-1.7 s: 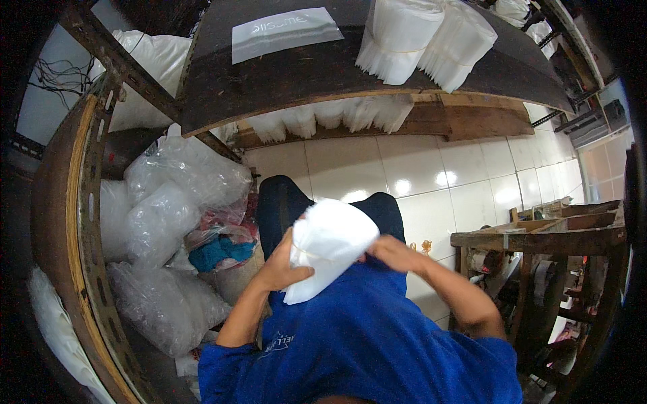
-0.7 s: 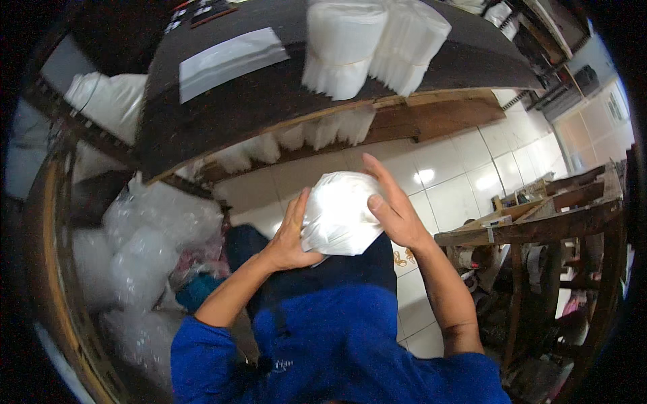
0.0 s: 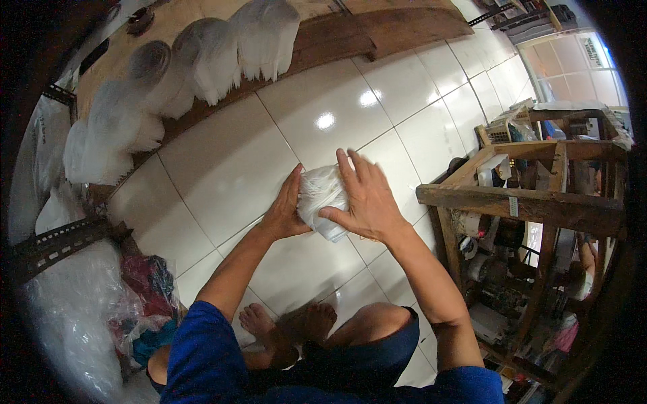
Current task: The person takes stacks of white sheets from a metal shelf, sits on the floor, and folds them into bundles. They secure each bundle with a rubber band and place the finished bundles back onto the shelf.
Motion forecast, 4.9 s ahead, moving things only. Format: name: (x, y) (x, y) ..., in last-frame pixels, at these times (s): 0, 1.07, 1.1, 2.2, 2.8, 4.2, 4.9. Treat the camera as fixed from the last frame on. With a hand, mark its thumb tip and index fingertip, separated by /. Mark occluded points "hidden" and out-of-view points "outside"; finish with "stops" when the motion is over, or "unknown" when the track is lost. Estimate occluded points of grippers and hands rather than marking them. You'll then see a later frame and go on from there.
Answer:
bundle of white sheets: (323, 199) (317, 205) (317, 204) (329, 196) (551, 15) hidden hidden
left hand: (318, 231)/(299, 168) (319, 236)/(293, 171) (319, 234)/(293, 171) (318, 220)/(304, 173) (547, 85)/outside unknown
right hand: (323, 211)/(346, 148) (318, 202)/(343, 146) (318, 199)/(343, 143) (374, 183)/(362, 167) unknown

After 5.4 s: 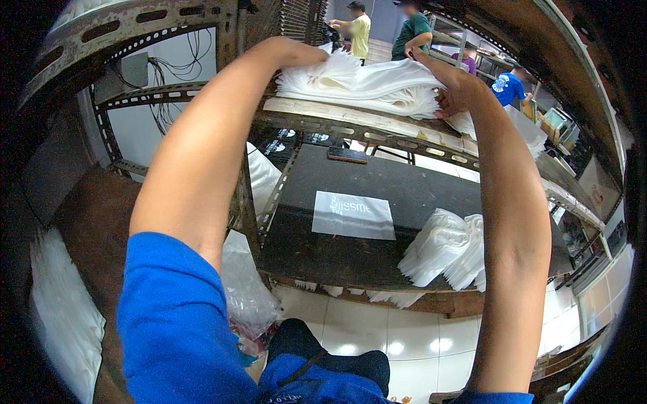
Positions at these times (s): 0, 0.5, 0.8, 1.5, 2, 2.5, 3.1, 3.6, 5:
bundle of white sheets: (359, 87) (359, 84) (361, 77) (351, 71) (370, 69) (370, 74) (334, 329) (317, 372) (314, 357)
left hand: (325, 59)/(314, 63) (346, 64)/(321, 63) (344, 66)/(323, 64) (343, 39)/(341, 61) (342, 23)/(352, 37) (326, 17)/(332, 20) (320, 327)/(327, 321) (310, 370)/(310, 373) (324, 365)/(301, 352)
right hand: (414, 50)/(421, 76) (405, 52)/(400, 68) (397, 51)/(398, 63) (355, 40)/(365, 44) (367, 40)/(373, 31) (346, 28)/(342, 3) (351, 352)/(355, 326) (333, 380)/(337, 360) (317, 381)/(324, 359)

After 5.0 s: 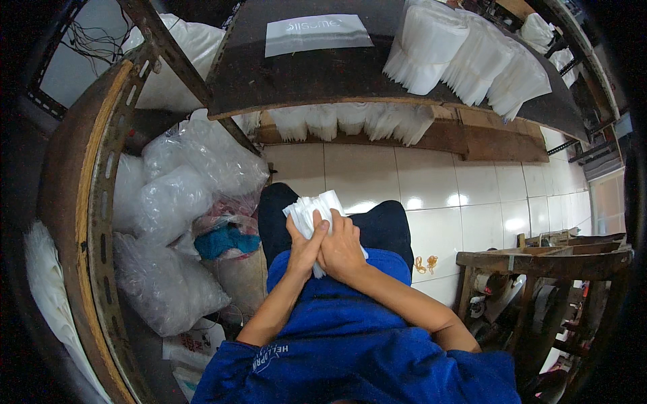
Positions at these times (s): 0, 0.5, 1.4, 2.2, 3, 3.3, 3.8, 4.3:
bundle of white sheets: (315, 217) (328, 226) (346, 234) (392, 223) (385, 214) (392, 212) (349, 262) (347, 264)
left hand: (323, 222)/(298, 213) (331, 221)/(307, 209) (349, 236)/(327, 207) (376, 242)/(386, 207) (377, 239)/(387, 207) (384, 222)/(383, 200) (342, 242)/(344, 247) (346, 243)/(349, 246)
right hand: (321, 246)/(321, 214) (331, 250)/(341, 223) (340, 262)/(380, 217) (394, 236)/(417, 209) (385, 215)/(405, 193) (446, 251)/(447, 251) (425, 272)/(428, 271) (430, 275)/(431, 274)

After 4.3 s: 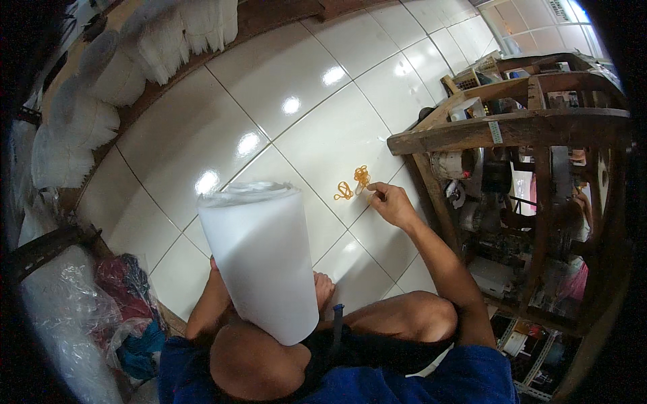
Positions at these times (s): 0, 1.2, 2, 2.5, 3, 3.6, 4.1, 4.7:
bundle of white sheets: (260, 258) (207, 262) (221, 278) (215, 301) (205, 335) (230, 273) (221, 204) (226, 176)
yellow rubber band: (367, 191) (320, 280) (277, 286) (220, 319) (165, 342) hidden hidden hidden
left hand: (234, 239)/(244, 229) (176, 273)/(195, 220) (210, 334)/(196, 242) (224, 343)/(197, 260) (233, 355)/(235, 282) (216, 326)/(201, 255) (226, 259)/(169, 188) (256, 202)/(227, 162)
right hand: (372, 197)/(371, 194) (322, 292)/(323, 297) (274, 347)/(247, 236) (240, 367)/(188, 253) (199, 364)/(160, 302) (290, 285)/(282, 283) (254, 294)/(255, 271) (224, 192)/(219, 124)

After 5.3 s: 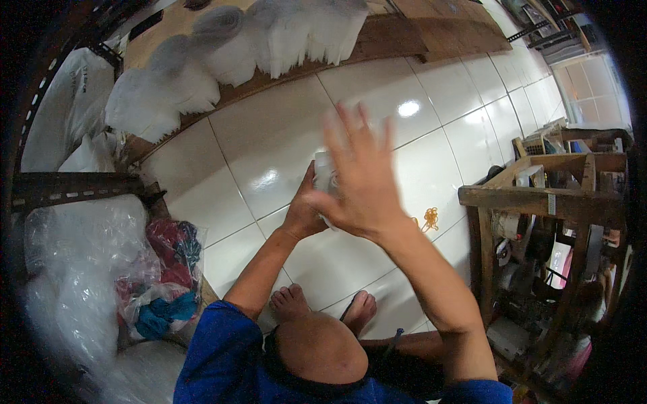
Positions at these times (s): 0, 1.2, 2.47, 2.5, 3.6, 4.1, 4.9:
bundle of white sheets: (323, 180) (330, 189) (163, 148) (163, 147) (153, 154) stops
left hand: (342, 216)/(336, 170) (346, 219)/(326, 176) (170, 181)/(163, 171) (167, 181)/(160, 172) (95, 215)/(104, 205) unknown
right hand: (304, 199)/(328, 128) (317, 185)/(335, 137) (448, 230)/(449, 224) (445, 230)/(446, 225) (375, 130)/(360, 105) unknown

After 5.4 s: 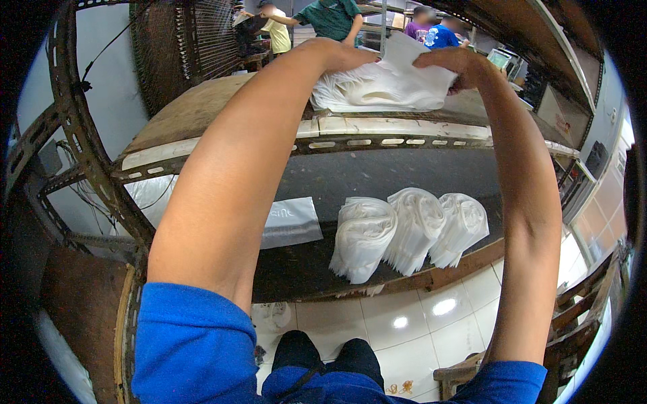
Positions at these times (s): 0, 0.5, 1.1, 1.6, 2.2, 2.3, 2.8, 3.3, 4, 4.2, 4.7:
bundle of white sheets: (384, 83) (363, 78) (352, 75) (353, 58) (367, 342) (356, 363) (382, 353) (354, 371) (350, 373) (347, 376) (344, 377)
left hand: (375, 60)/(357, 51) (336, 20)/(342, 41) (337, 33)/(340, 45) (336, 26)/(334, 29) (349, 370)/(357, 330) (345, 374)/(353, 349) (359, 357)/(371, 346) (341, 368)/(351, 362) (339, 384)/(337, 352) (335, 386)/(339, 355) (329, 386)/(345, 353)
right hand: (414, 64)/(416, 65) (347, 49)/(357, 39) (361, 27)/(358, 37) (362, 28)/(355, 45) (373, 371)/(392, 319) (365, 384)/(383, 340) (376, 376)/(395, 339) (354, 382)/(372, 354) (347, 384)/(359, 362) (343, 384)/(355, 364) (342, 386)/(353, 363)

